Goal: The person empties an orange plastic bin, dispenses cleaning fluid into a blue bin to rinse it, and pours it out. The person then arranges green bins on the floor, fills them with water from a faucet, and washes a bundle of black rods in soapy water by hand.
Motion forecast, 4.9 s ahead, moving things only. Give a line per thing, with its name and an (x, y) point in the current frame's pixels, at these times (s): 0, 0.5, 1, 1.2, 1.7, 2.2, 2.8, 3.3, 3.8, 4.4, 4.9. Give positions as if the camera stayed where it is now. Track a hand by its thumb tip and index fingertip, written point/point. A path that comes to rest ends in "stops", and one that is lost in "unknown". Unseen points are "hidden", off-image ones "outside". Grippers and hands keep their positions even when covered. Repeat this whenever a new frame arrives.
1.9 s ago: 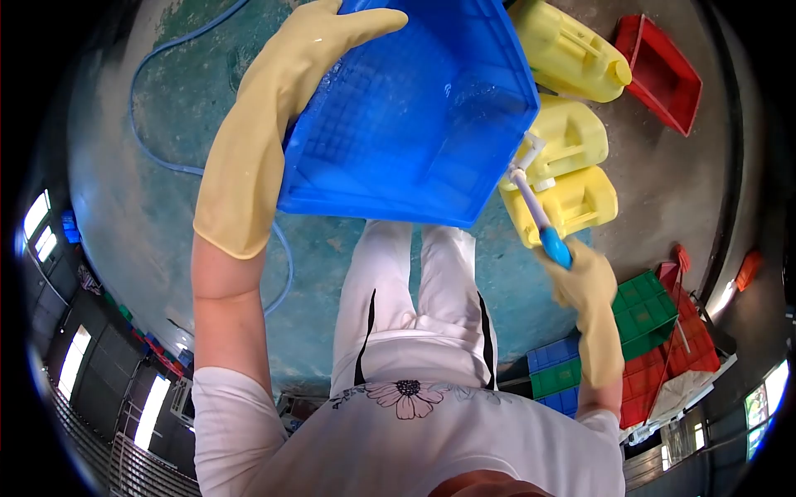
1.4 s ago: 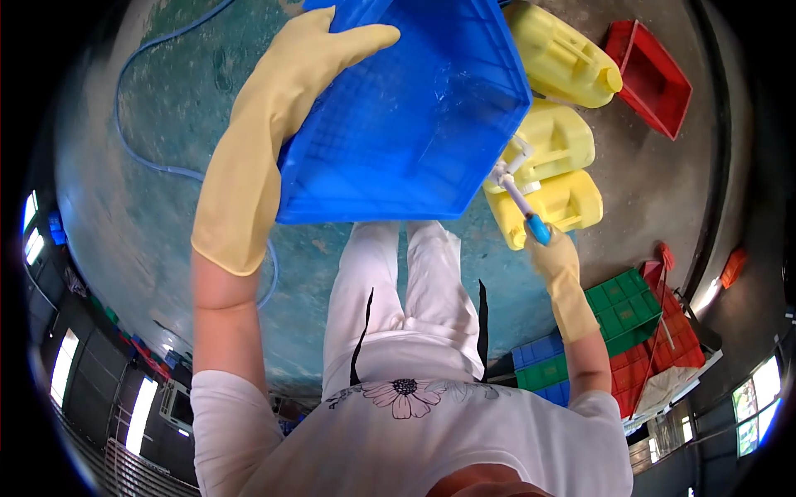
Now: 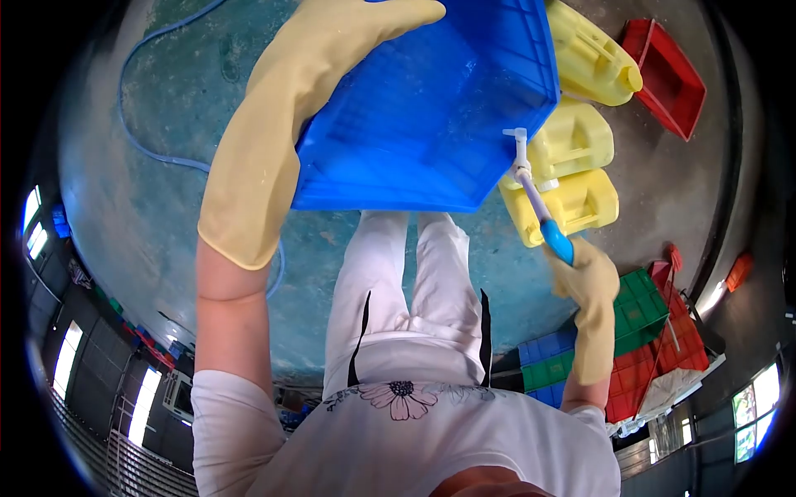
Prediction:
blue plastic bin: (429, 97) (420, 96) (414, 100) (414, 97) (423, 99) (420, 106) (409, 95) (423, 94) (407, 97) (416, 89) (286, 149)
pump plunger with blue handle: (549, 229) (544, 210) (544, 210) (573, 262) (545, 198) (551, 226) (561, 226) (535, 191) stops
left hand: (453, 4)/(431, 7) (442, 0)/(419, 1) (441, 1)/(420, 3) (440, 0)/outside (445, 5)/(426, 4) (444, 2)/(423, 0) outside (431, 2)/(421, 5) (413, 4)/(407, 3) (391, 17)/(382, 13) (173, 144)/(198, 133)
right hand: (549, 250)/(559, 263) (539, 220)/(542, 234) (543, 224)/(549, 238) (577, 289)/(587, 301) (541, 208)/(547, 226) (554, 247)/(563, 262) (569, 248)/(574, 255) (551, 167)/(545, 163) (517, 133)/(520, 150) (472, 172)/(477, 160) (428, 195)/(433, 183)

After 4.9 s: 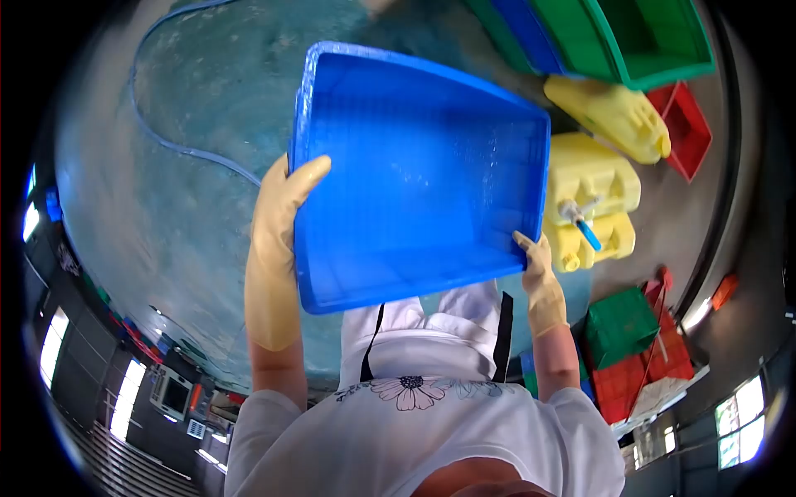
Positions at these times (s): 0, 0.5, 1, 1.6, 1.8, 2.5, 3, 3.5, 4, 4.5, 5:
blue plastic bin: (417, 180) (140, 160) hidden hidden hidden hidden hidden hidden hidden hidden hidden
right hand: (515, 233)/(515, 221) (385, 126)/(388, 111) unknown

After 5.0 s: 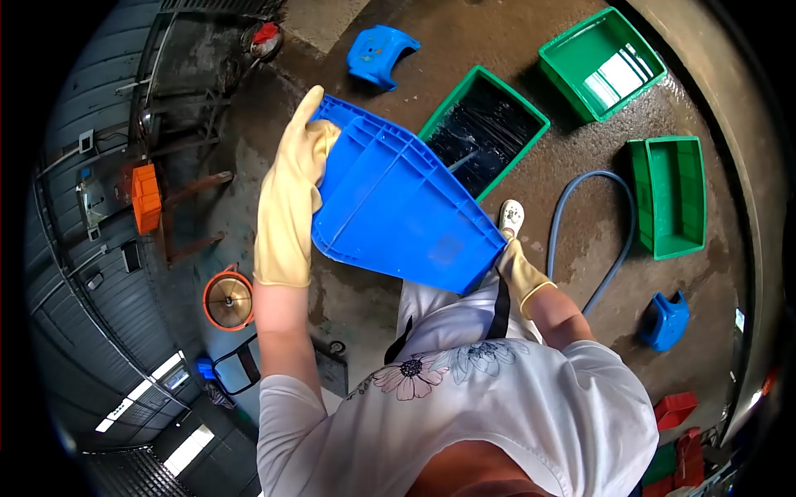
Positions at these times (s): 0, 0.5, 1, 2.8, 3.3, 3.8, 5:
blue plastic bin: (400, 201) (410, 189) (405, 192) (270, 287) (256, 263) (229, 249) (153, 256)
left hand: (342, 140)/(323, 101) (368, 102)/(351, 66) (364, 112)/(346, 87) (255, 302)/(268, 294) (256, 272)/(263, 276) (232, 282)/(234, 271) (136, 274)/(145, 276)
right hand: (506, 229)/(492, 232) (499, 233)/(487, 240) (500, 233)/(491, 243) (348, 100)/(351, 98) (185, 140)/(189, 141) (141, 155)/(148, 151) (133, 199)/(137, 202)

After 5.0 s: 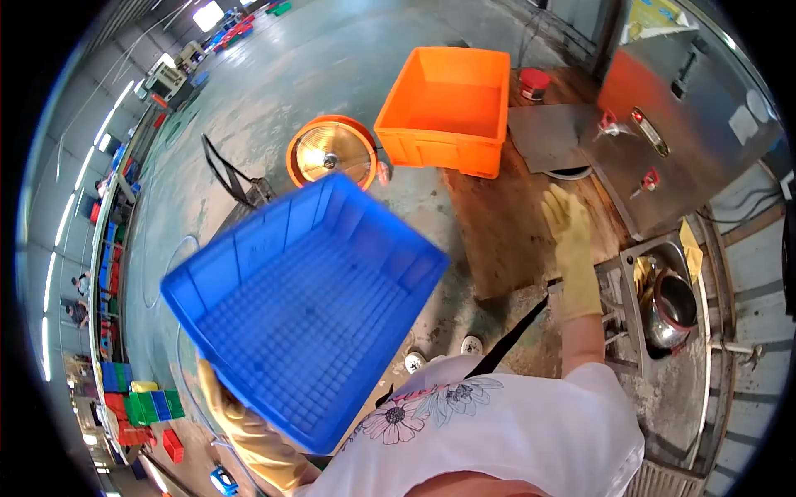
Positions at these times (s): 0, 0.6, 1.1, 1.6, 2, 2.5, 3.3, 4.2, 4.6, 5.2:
blue plastic bin: (305, 304) (520, 235) (541, 221) (562, 208) (559, 210) (555, 212) (553, 218) (557, 221) (557, 224) (465, 282)
left hand: (221, 372)/(229, 358) (421, 169)/(431, 173) (471, 183)/(483, 192) (507, 180)/(513, 195) (500, 183)/(507, 196) (496, 186)/(503, 198) (493, 199)/(502, 215) (489, 204)/(500, 221) (486, 210)/(499, 228) (364, 283)/(379, 285)
right hand: (575, 196)/(561, 189) (693, 245)/(685, 234) (636, 158)/(640, 158) (640, 169)/(638, 158) (622, 184)/(629, 169) (624, 190)/(630, 168) (623, 181)/(623, 171) (660, 173)/(667, 166) (679, 155)/(680, 150) (570, 279)/(574, 266)

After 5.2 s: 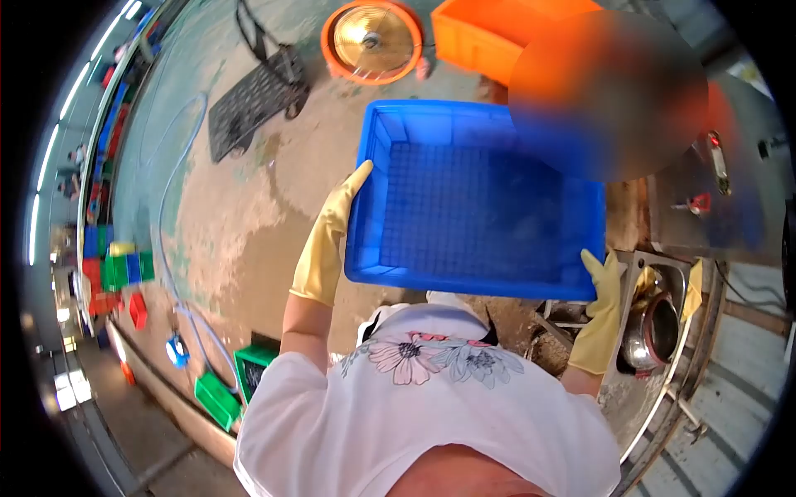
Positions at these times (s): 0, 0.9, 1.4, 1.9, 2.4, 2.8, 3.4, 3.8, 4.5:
blue plastic bin: (476, 203) (276, 358) (250, 370) (296, 362) (265, 344) (260, 381) (221, 404) (230, 402) (218, 398)
left hand: (365, 166)/(381, 174) (258, 403)/(263, 394) (235, 414)/(242, 406) (283, 414)/(292, 407) (269, 402)/(277, 391) (276, 429)/(281, 418) (238, 446)/(246, 442) (235, 445)/(239, 439) (244, 435)/(247, 427)
right hand: (584, 250)/(591, 239) (322, 303)/(320, 291) (273, 309)/(274, 295) (313, 293)/(312, 284) (231, 276)/(235, 262) (243, 315)/(241, 308) (203, 347)/(201, 339) (213, 348)/(214, 346) (191, 358)/(190, 360)

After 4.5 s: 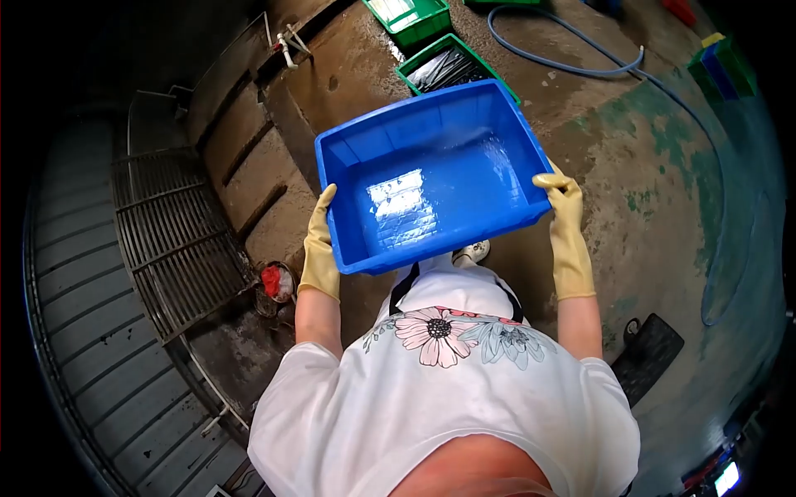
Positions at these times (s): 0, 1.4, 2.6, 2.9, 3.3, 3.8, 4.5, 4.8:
blue plastic bin: (433, 178) (409, 110) (434, 84) (438, 84) (440, 92) (461, 77) (585, 142) (611, 161)
left hand: (339, 183)/(356, 179) (294, 80)/(298, 98) (338, 46)/(314, 40) (326, 26)/(327, 38) (328, 48)/(344, 48) (370, 39)/(389, 53) (380, 127)/(376, 138) (349, 181)/(343, 193)
right hand: (542, 182)/(540, 179) (508, 78)/(508, 82) (521, 81)/(514, 92) (523, 84)/(517, 93) (529, 87)/(522, 95) (540, 111)/(535, 120) (598, 182)/(601, 192) (604, 205)/(605, 213)

